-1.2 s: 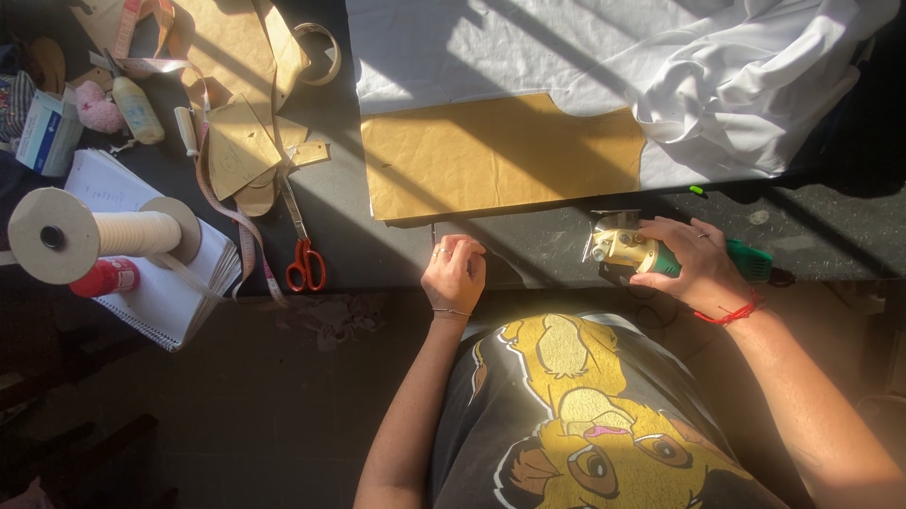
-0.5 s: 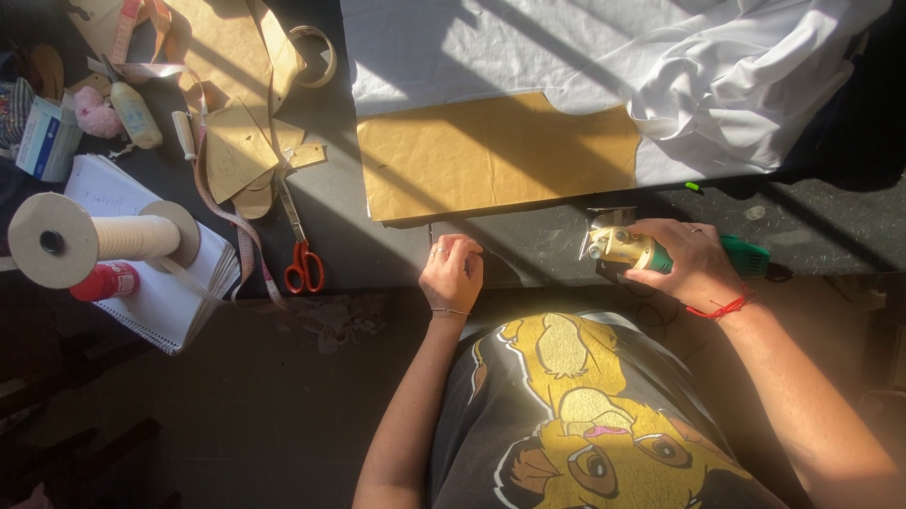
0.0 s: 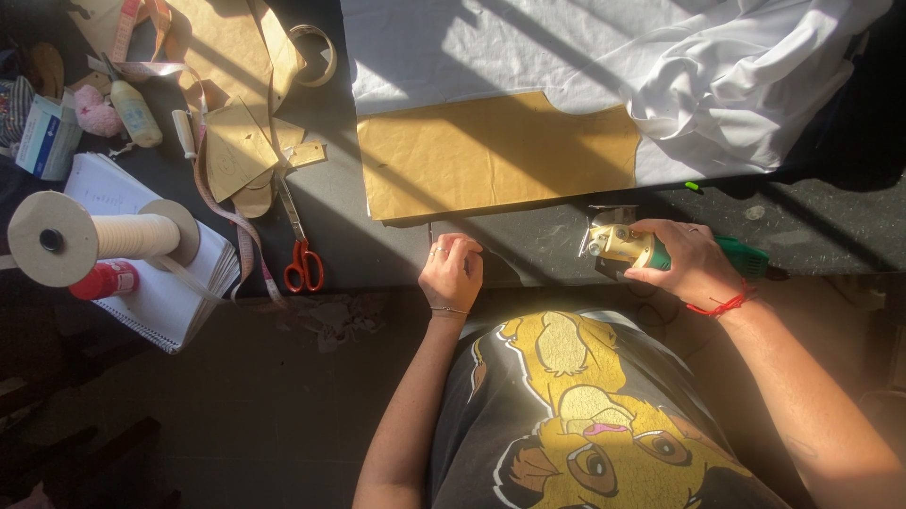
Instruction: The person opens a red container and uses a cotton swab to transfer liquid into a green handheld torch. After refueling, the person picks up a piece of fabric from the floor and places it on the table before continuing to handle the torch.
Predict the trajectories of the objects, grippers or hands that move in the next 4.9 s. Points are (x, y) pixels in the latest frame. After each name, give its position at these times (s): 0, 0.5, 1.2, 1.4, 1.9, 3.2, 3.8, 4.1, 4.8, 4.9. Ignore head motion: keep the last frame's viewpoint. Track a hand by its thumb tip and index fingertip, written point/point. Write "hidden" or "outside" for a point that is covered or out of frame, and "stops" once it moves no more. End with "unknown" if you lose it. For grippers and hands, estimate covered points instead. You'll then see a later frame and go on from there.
green handheld rotary fabric cutter: (665, 250) (667, 251) (698, 283) (686, 299) (673, 293) (761, 306) (658, 302) (648, 299) stops
left hand: (467, 250)/(476, 254) (462, 253)/(476, 252) (463, 255)/(475, 256) (462, 255)/(475, 257) (463, 255)/(476, 255) (485, 255)/(495, 249) (562, 262)/(559, 250) (557, 260)/(554, 254) (551, 262)/(547, 251) (549, 264)/(549, 248)
right hand: (629, 274)/(635, 228) (641, 284)/(653, 222) (737, 304)/(659, 263) (702, 334)/(648, 287) (661, 343)/(645, 301) (739, 387)/(693, 307) (643, 370)/(606, 256) (631, 365)/(611, 325) (624, 360)/(616, 310) (624, 360)/(613, 316)

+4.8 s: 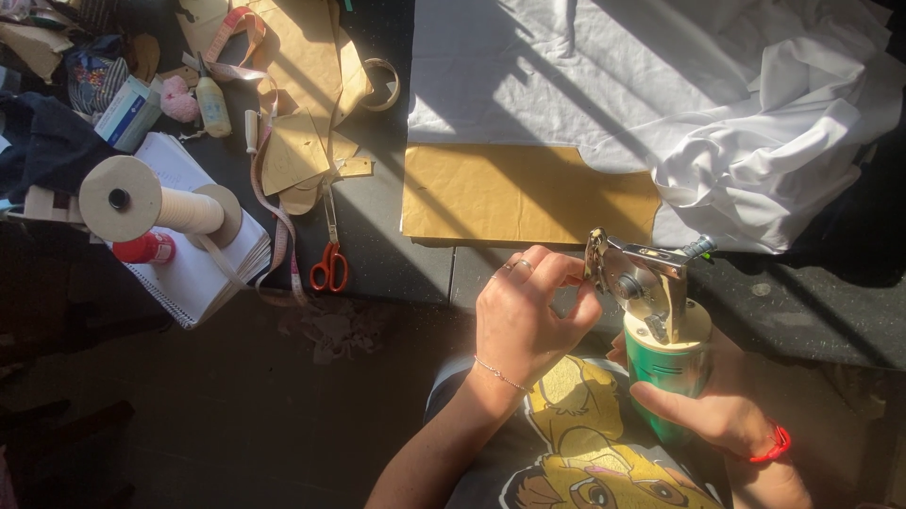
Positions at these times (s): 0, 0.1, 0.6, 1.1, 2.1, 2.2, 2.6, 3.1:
green handheld rotary fabric cutter: (662, 336) (662, 336) (662, 337) (713, 359) (758, 360) (751, 361) (755, 340) (707, 314)
large white fabric: (651, 99) (651, 99) (651, 99) (651, 99) (651, 99) (651, 99) (667, 109) (667, 99)
left hand: (579, 286)/(579, 275) (577, 288)/(581, 272) (563, 295)/(581, 273) (557, 285)/(546, 289) (670, 201)/(655, 188) (701, 186)/(678, 175) (725, 190)/(729, 170) (575, 232)/(579, 217)
right hand: (634, 390)/(630, 344) (633, 391)/(627, 349) (633, 391)/(624, 351) (729, 415)/(657, 338) (726, 376)/(757, 360) (717, 374)/(739, 369) (728, 352)/(747, 339) (687, 342)/(719, 311)

